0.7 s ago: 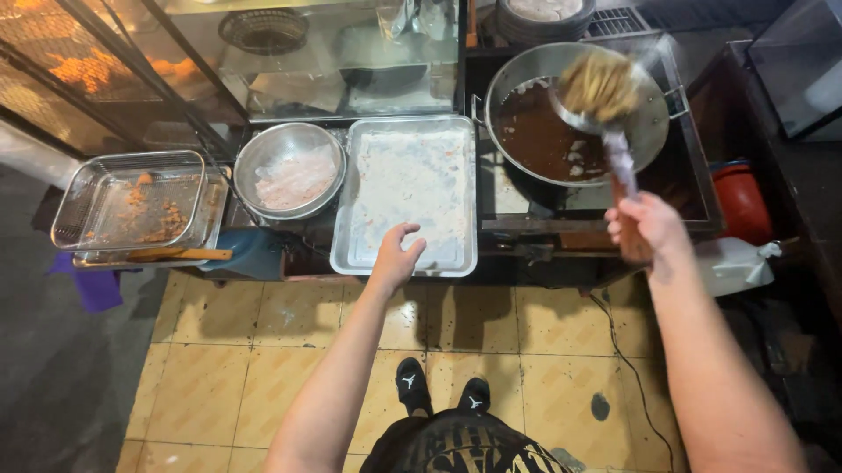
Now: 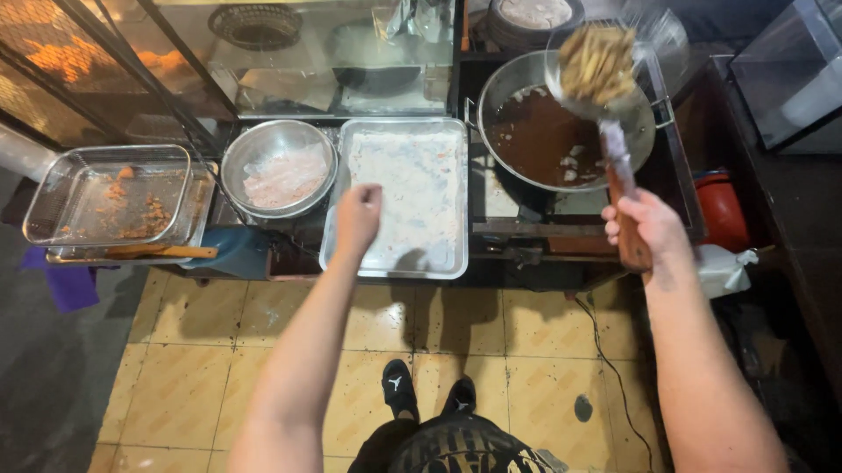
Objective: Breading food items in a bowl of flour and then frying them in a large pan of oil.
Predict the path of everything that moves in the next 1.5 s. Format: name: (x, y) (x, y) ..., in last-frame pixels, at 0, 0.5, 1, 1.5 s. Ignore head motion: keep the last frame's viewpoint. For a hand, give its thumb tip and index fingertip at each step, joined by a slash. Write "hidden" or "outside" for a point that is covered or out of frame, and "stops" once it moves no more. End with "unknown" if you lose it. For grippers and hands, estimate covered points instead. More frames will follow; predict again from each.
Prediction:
wire skimmer with wooden handle: (612, 134) (598, 151) (582, 169) (579, 164)
bunch of fried food sticks: (597, 64) (578, 98) (566, 122) (562, 117)
left hand: (381, 195)/(374, 195) (376, 218)/(374, 191) (386, 226)/(382, 199) (384, 229)/(377, 201)
right hand: (622, 199)/(613, 195) (613, 206)/(606, 204) (596, 216)/(589, 214) (593, 213)/(587, 212)

